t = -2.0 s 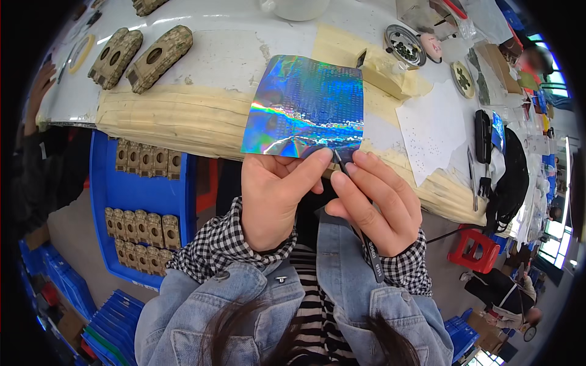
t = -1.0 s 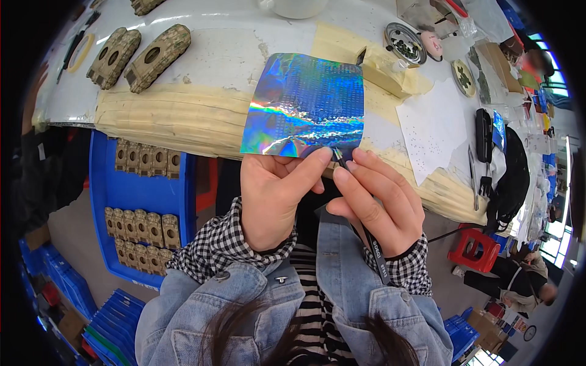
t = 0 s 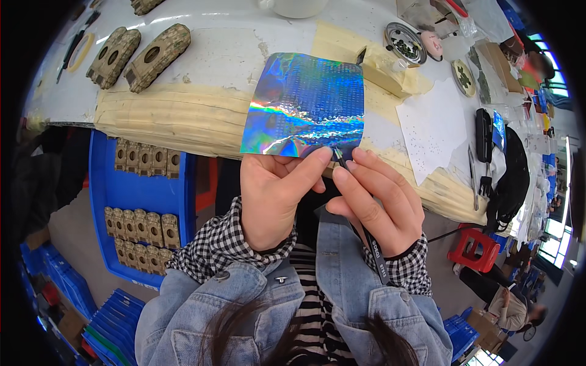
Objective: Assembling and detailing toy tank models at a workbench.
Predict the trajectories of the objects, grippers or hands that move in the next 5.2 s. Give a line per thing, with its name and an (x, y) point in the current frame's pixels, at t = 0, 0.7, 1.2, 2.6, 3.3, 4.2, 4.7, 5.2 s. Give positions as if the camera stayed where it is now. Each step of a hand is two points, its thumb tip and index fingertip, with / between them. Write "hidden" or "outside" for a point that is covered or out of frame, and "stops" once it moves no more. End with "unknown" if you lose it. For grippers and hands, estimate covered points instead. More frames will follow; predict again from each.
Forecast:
black tweezers: (364, 219) (363, 218) hidden (459, 197) (452, 204) (399, 231) (371, 225) (369, 224)

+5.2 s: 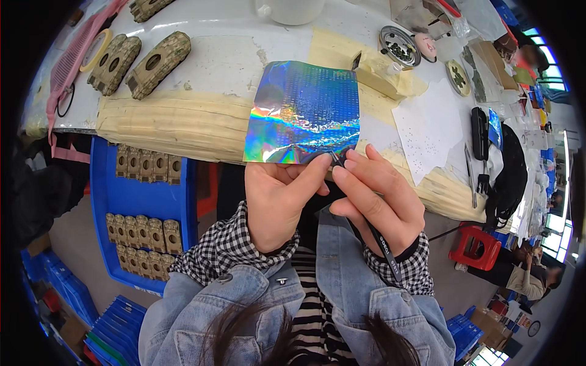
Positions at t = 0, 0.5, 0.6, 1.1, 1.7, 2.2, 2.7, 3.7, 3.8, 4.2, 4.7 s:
black tweezers: (369, 222) (380, 218) (374, 220) (364, 222) (364, 223) (364, 222) (385, 228) (450, 196) (450, 196) (451, 198) (442, 209)
left hand: (325, 159)/(323, 142) (326, 160)/(324, 144) (326, 160)/(323, 143) (325, 157)/(321, 140) (321, 159)/(321, 138) (325, 157)/(322, 140) (325, 160)/(319, 144) (312, 163)/(304, 148) (311, 163)/(304, 147) (310, 162)/(294, 155) (313, 161)/(308, 149)
right hand: (331, 206)/(337, 172) (336, 205)/(341, 168) (334, 206)/(340, 171) (328, 210)/(337, 175) (328, 208)/(336, 173) (327, 207)/(335, 174) (349, 214)/(361, 180) (427, 184)/(430, 167) (427, 183)/(430, 168) (427, 184)/(429, 169) (418, 192)/(424, 183)

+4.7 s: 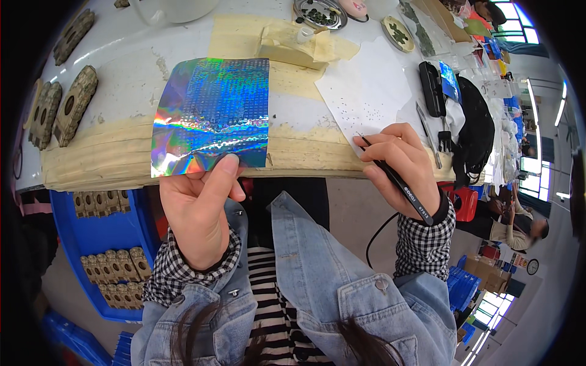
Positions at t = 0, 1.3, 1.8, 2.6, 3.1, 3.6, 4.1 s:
black tweezers: (398, 181) (308, 210) (312, 202) (307, 207) (291, 212) (293, 213) (296, 214)
left hand: (229, 163)/(220, 152) (241, 160)/(235, 142) (241, 161)/(238, 145) (241, 159)/(239, 143) stops
right hand: (366, 167)/(371, 156) (262, 197)/(260, 164) (262, 196)/(259, 156) (257, 193)/(254, 159) (255, 196)/(249, 168) unknown

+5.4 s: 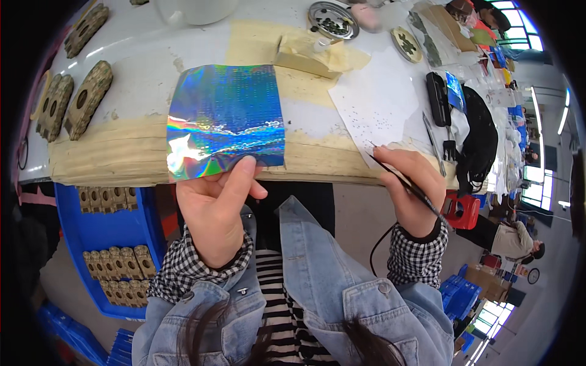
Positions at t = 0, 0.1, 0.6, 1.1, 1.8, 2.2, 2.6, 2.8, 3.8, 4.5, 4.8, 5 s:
holographic blue sticker sheet: (226, 119) (227, 119) (229, 118) (232, 117) (232, 118) (232, 118) (233, 117) (233, 117) (208, 88) stops
black tweezers: (410, 188) (417, 172) (422, 161) (423, 150) (422, 154) (417, 141) (423, 136) (425, 136) (425, 150) (415, 134) (415, 129) (421, 126)
left hand: (246, 163)/(241, 147) (245, 164)/(239, 147) (242, 165)/(235, 153) (241, 164)/(233, 155) (243, 165)/(230, 161) (243, 164)/(231, 160) (245, 165)/(238, 154) (245, 166)/(239, 153) (122, 132)/(88, 109) (373, 178)/(369, 141) stops
right hand: (381, 171)/(382, 153) (393, 165)/(387, 152) (391, 153)/(383, 151) (392, 142)/(381, 143) (389, 148)/(381, 146) (381, 143)/(374, 146) (392, 131)/(378, 143) (402, 126)/(382, 139) (402, 138)/(398, 138) (391, 135)/(390, 138) (393, 130)/(389, 134) (410, 115)/(401, 123)

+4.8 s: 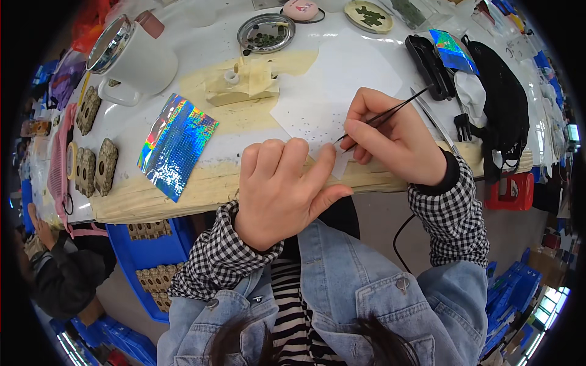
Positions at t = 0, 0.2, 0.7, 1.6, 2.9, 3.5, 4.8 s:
holographic blue sticker sheet: (177, 145) (177, 145) (177, 145) (193, 135) (345, 15) (359, 43) (359, 43)
black tweezers: (385, 116) (389, 110) (465, 85) (462, 81) (481, 97) (483, 107) (478, 107)
left hand: (347, 190)/(329, 148) (347, 190)/(328, 147) (229, 174)/(207, 178) (149, 151)/(144, 151) outside/(282, 11) unknown
right hand: (353, 127)/(355, 131) (366, 103)/(365, 115) (489, 78)/(438, 62) (481, 70)/(445, 63) (503, 94)/(468, 78) (505, 104)/(471, 88) (494, 99)/(461, 86)

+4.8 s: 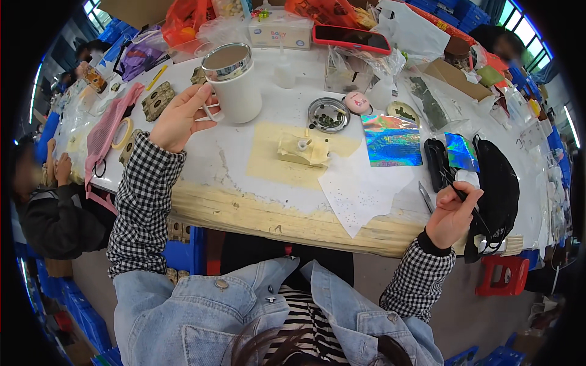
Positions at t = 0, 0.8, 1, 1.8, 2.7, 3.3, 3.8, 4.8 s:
black tweezers: (465, 200) (460, 200) (462, 201) (465, 215) (292, 253) (320, 254) (377, 209) (402, 169)
white mug with metal lid: (234, 85) (278, 36) (280, 38) (279, 44) stops
camouflage toy tank hull: (161, 160) (161, 160) (161, 160) (161, 160) (221, 214) (263, 222) (244, 171) (245, 171)
left hand: (206, 84)/(217, 89) (263, 28)/(262, 35) (265, 30)/(268, 40) (162, 174)/(145, 147) (204, 237)/(236, 189) (250, 248)/(258, 162) (214, 167)/(257, 148) (217, 169)/(255, 145)
right hand: (480, 194)/(456, 184) (481, 199)/(456, 191) (481, 201)/(458, 196) (483, 216)/(461, 196) (246, 271)/(275, 247) (263, 255)/(305, 244) (343, 190)/(355, 186) (392, 158)/(397, 154)

